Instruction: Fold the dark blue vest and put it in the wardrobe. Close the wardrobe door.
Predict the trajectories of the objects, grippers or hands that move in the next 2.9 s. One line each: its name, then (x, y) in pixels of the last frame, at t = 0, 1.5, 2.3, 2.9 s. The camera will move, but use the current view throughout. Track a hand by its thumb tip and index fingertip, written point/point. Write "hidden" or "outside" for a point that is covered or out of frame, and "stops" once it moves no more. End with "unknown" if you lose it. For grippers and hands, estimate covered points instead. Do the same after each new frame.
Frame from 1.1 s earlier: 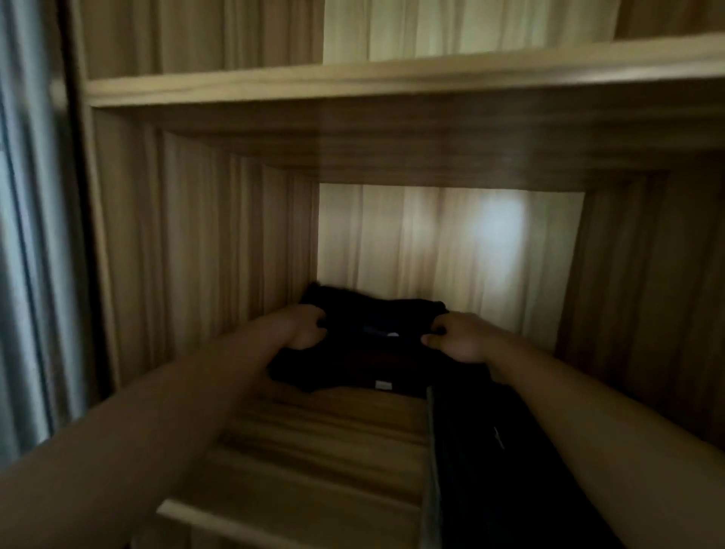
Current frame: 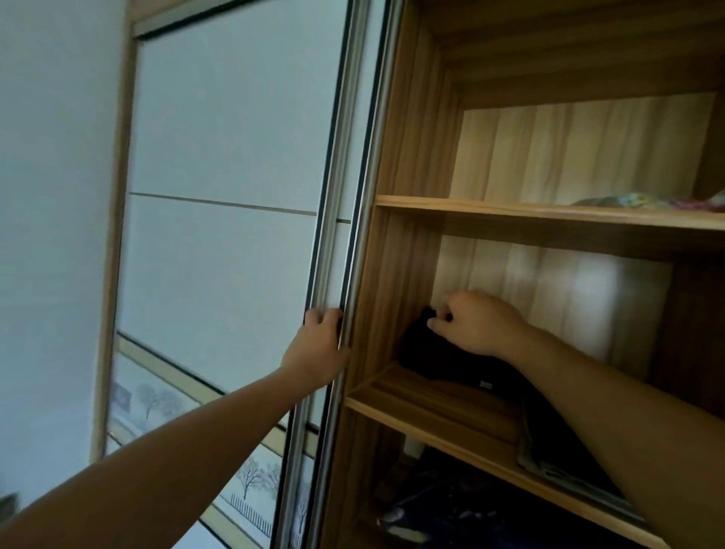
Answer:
white sliding wardrobe door: (340, 266) (442, 280) (496, 305) (522, 311)
left hand: (347, 345)/(341, 313) (539, 475)/(588, 394) (708, 545)/outside outside
right hand: (427, 319)/(444, 326) (625, 292)/(651, 211) outside outside

